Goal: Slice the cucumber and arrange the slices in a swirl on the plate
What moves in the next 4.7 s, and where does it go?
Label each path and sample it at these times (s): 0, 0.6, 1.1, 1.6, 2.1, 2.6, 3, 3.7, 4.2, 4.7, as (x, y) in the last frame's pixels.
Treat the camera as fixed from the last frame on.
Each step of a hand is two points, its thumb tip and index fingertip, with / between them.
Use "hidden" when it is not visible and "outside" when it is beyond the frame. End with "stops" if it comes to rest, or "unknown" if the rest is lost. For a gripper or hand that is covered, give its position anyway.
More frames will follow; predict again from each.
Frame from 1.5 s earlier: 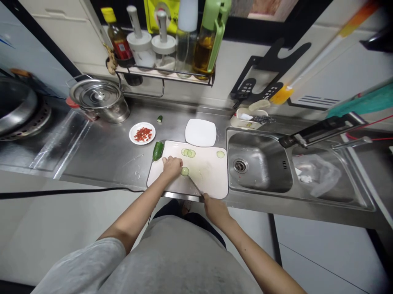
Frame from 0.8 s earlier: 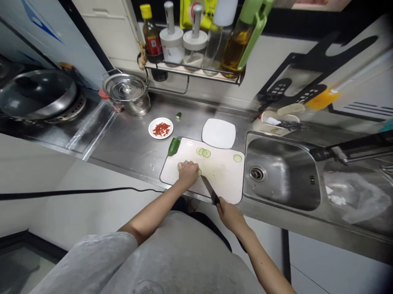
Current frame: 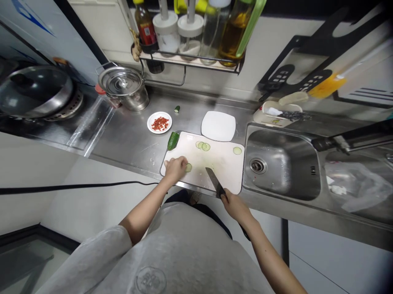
black-handled kitchen knife: (217, 185) (217, 184) (217, 185) (216, 185) (217, 185) (213, 180) (208, 180) (207, 180) (209, 183) (213, 191)
cucumber slice: (189, 167) (183, 161) (183, 158) (181, 160) hidden hidden hidden hidden hidden hidden
cucumber slice: (206, 147) (206, 147) (206, 147) (207, 147) (203, 157) (199, 166) stops
left hand: (185, 165)/(187, 164) (178, 159)/(180, 158) (185, 155)/(185, 153) (205, 147)/(208, 144) (198, 153)/(201, 152) (192, 160)/(195, 159) (194, 160)/(195, 159) (194, 161)/(195, 159) (194, 161)/(196, 159) (195, 165)/(199, 165)
right hand: (223, 195)/(221, 191) (222, 194)/(220, 190) (223, 194)/(220, 193) (223, 195)/(219, 193) (223, 196)/(220, 194) (218, 190)/(218, 189) (214, 189)/(213, 188) (213, 190)/(210, 187) (215, 200)/(213, 194) (219, 203)/(216, 195)

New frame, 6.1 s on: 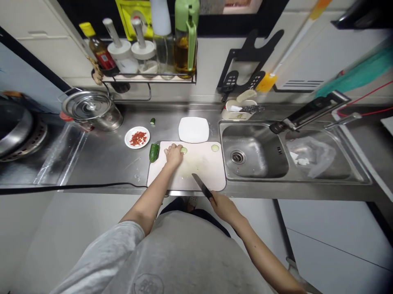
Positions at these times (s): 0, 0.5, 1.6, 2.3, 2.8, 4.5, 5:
black-handled kitchen knife: (204, 189) (206, 187) (194, 182) (194, 183) (197, 189) hidden (206, 187)
cucumber slice: (184, 150) (184, 157) (183, 171) (183, 171) (185, 171) hidden hidden
left hand: (182, 152)/(183, 148) (180, 157)/(183, 154) (178, 167)/(181, 164) (178, 167)/(181, 164) (179, 168)/(182, 167) (178, 153)/(177, 149) (181, 151)/(181, 148)
right hand: (212, 198)/(209, 196) (213, 196)/(211, 194) (200, 190)/(198, 189) (200, 193)/(198, 190) (206, 203)/(203, 199) unknown

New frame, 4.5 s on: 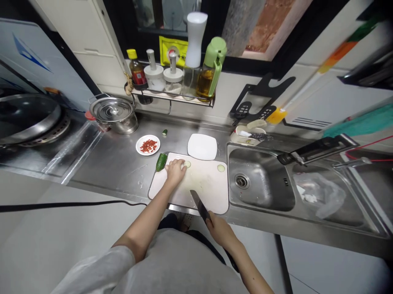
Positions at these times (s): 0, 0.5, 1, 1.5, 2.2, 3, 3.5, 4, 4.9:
black-handled kitchen knife: hidden (210, 207) (210, 210) (204, 208) (194, 202) (194, 202) (195, 205) (204, 218) (221, 187)
cucumber slice: (187, 164) (188, 164) (187, 170) (185, 186) stops
left hand: (184, 167)/(183, 163) (187, 166)/(187, 162) (187, 169)/(189, 167) (179, 182)/(181, 182) (181, 180)/(183, 179) (182, 180)/(183, 179) (181, 180)/(183, 179) (183, 184)/(184, 182) (183, 184)/(186, 185)

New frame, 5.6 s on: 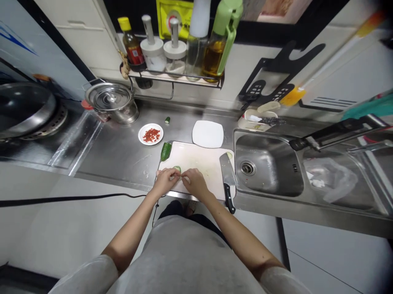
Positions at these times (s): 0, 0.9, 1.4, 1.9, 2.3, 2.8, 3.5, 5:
white square plate: (208, 134) (208, 134) (208, 135) (209, 135) (209, 156) (201, 172) stops
cucumber slice: (177, 170) (176, 171) (179, 170) (178, 170) (177, 171) (177, 171) (178, 171) (201, 162)
left hand: (178, 176)/(179, 175) (173, 166)/(174, 164) (180, 165)/(180, 164) (176, 167)/(177, 165) (173, 169)/(173, 168) (174, 169)/(172, 167) (174, 170)/(174, 171) (201, 163)/(198, 155)
right hand: (184, 177)/(182, 175) (189, 162)/(188, 160) (223, 140)/(223, 139) (220, 134)/(222, 138) (223, 157)/(228, 164) (215, 172)/(219, 179) (216, 175)/(220, 174) (204, 166)/(202, 167)

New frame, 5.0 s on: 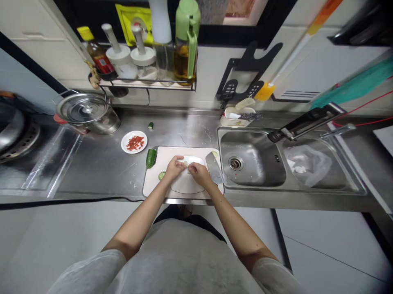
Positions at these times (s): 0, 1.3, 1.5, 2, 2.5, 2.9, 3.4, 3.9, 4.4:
cucumber slice: (161, 176) (161, 176) (161, 176) (161, 176) (163, 176) (164, 177) (164, 176) (173, 172) (182, 167)
left hand: (186, 166)/(183, 158) (186, 162)/(187, 159) (186, 163)/(187, 159) (186, 162)/(187, 159) (179, 160)/(180, 158) (158, 174)/(159, 171) (159, 177)/(160, 175) (172, 174)/(169, 173) (180, 166)/(178, 159)
right hand: (190, 168)/(188, 169) (192, 167)/(192, 167) (192, 167)/(192, 167) (192, 169)/(190, 164) (193, 169)/(190, 164) (197, 175)/(195, 171) (197, 179)/(195, 176) (175, 172)/(173, 170) (185, 165)/(184, 167)

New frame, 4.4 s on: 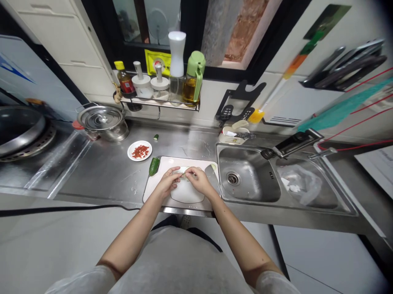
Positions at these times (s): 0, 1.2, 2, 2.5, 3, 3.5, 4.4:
cucumber slice: (184, 176) (186, 171) (188, 172) (188, 172) (188, 171) (190, 170) (186, 172)
left hand: (183, 173)/(180, 168) (184, 167)/(184, 165) (189, 173)/(188, 174) (187, 174)/(186, 175) (186, 173)/(186, 176) (187, 174)/(185, 174) (177, 168)/(177, 168)
right hand: (187, 174)/(186, 175) (188, 170)/(188, 170) (190, 170)/(189, 171) (193, 171)/(190, 173) (192, 170)/(190, 173) (194, 171)/(195, 171) (195, 177)/(193, 176)

